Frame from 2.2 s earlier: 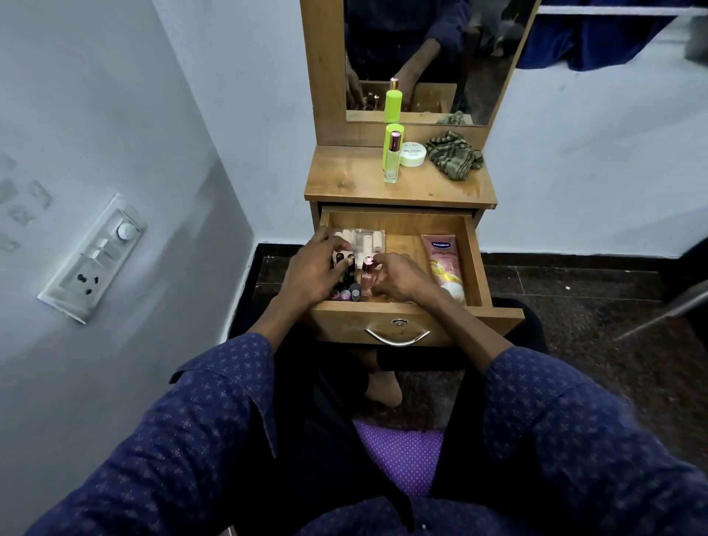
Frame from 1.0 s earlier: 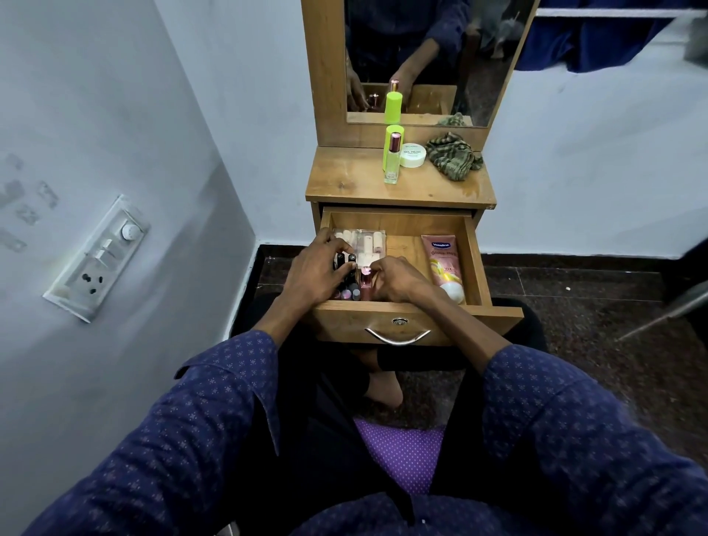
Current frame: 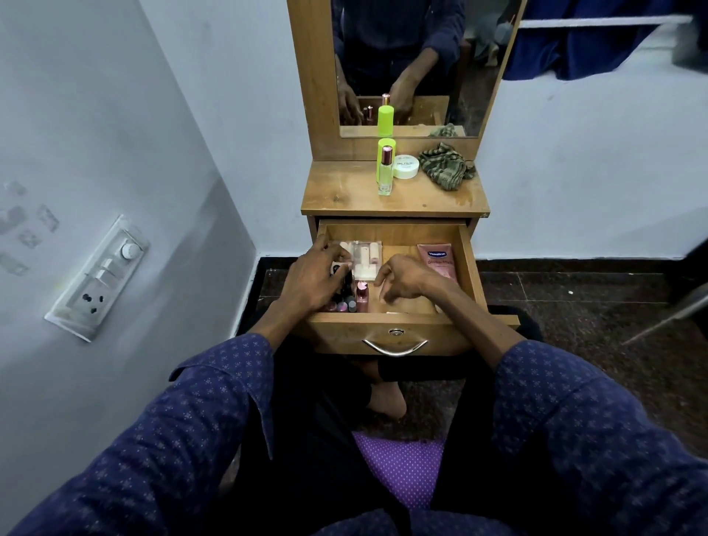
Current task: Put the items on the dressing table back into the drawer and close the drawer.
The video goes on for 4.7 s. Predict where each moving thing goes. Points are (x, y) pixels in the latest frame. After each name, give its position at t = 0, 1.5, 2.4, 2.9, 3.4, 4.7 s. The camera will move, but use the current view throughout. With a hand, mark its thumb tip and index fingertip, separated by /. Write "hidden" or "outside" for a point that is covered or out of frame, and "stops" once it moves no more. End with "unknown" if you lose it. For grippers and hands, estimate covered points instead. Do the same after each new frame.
lime green bottle: (385, 155) (398, 176) (397, 264) (399, 255) (399, 255) (394, 274)
clear perfume bottle with magenta cap: (385, 172) (412, 189) (417, 270) (375, 274) (360, 273) (358, 275)
left hand: (350, 261)/(348, 255) (401, 183)/(398, 155) (401, 271)/(405, 241) (335, 246)/(356, 236) (340, 257)/(351, 258) (359, 265)/(357, 259)
right hand: (388, 304)/(378, 290) (406, 198)/(420, 189) (412, 279)/(422, 265) (378, 279)/(381, 260) (376, 278)/(368, 270) (397, 281)/(394, 261)

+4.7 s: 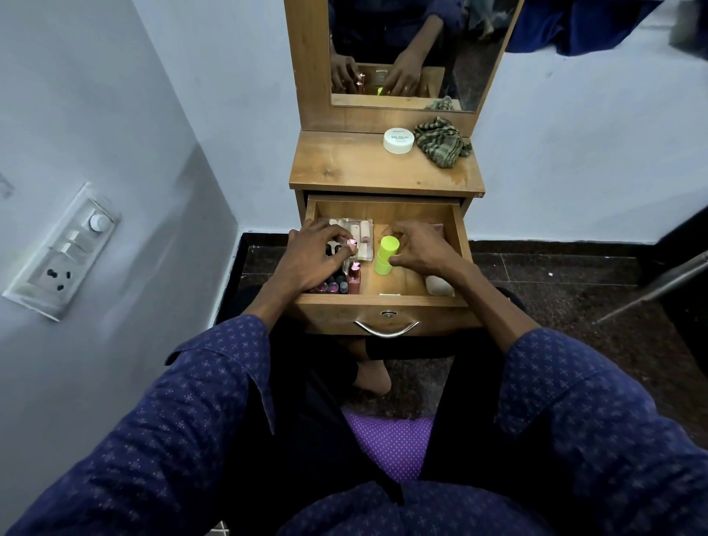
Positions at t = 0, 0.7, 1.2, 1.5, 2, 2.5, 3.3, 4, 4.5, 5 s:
lime green bottle: (386, 255) (384, 256) (393, 276) (393, 270) (386, 268) (376, 272) (370, 273) (368, 269) (366, 268) (368, 264)
left hand: (351, 245)/(348, 239) (351, 247)/(346, 239) (350, 245)/(347, 239) (352, 246)/(346, 240) (353, 247)/(347, 241) (352, 246)/(346, 241) (351, 241)/(340, 224) (351, 281)/(357, 270) (363, 287)/(359, 270) (360, 289)/(361, 258)
right hand: (389, 262)/(386, 242) (386, 259)/(381, 238) (378, 267)/(386, 245) (392, 272)/(385, 257) (394, 273)/(377, 264) (376, 274)/(374, 255) (373, 280)/(370, 258) (371, 277)/(367, 254) stops

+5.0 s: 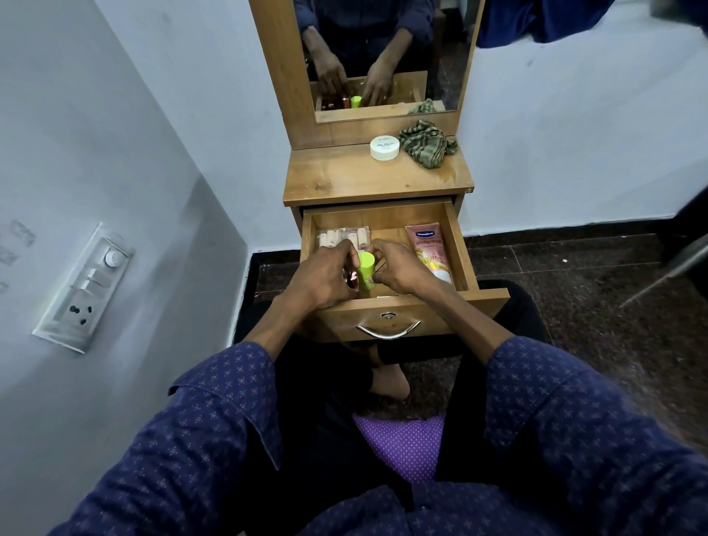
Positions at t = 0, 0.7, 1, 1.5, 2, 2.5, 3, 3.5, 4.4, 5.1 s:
round white cream jar: (384, 148) (384, 148) (384, 148) (385, 144) (382, 148) (392, 178) (396, 224) (397, 230) (391, 234) (391, 234)
wooden drawer with metal handle: (386, 275) (386, 275) (386, 275) (386, 275) (386, 275) (386, 275) (386, 275) (386, 275) (386, 277) (384, 258)
left hand: (359, 295)/(356, 265) (370, 285)/(354, 264) (374, 212)/(358, 222) (377, 150)/(375, 146) (387, 164)/(367, 145) (393, 200)/(379, 177) (387, 240)/(388, 228) (384, 246)/(385, 248) (382, 294)/(387, 232) (373, 280)/(372, 206)
right hand: (372, 282)/(367, 258) (381, 278)/(367, 259) (399, 225)/(383, 222) (409, 159)/(404, 141) (399, 160)/(398, 148) (411, 192)/(408, 179) (412, 241)/(407, 227) (401, 255)/(396, 238) (410, 297)/(402, 274) (409, 280)/(398, 218)

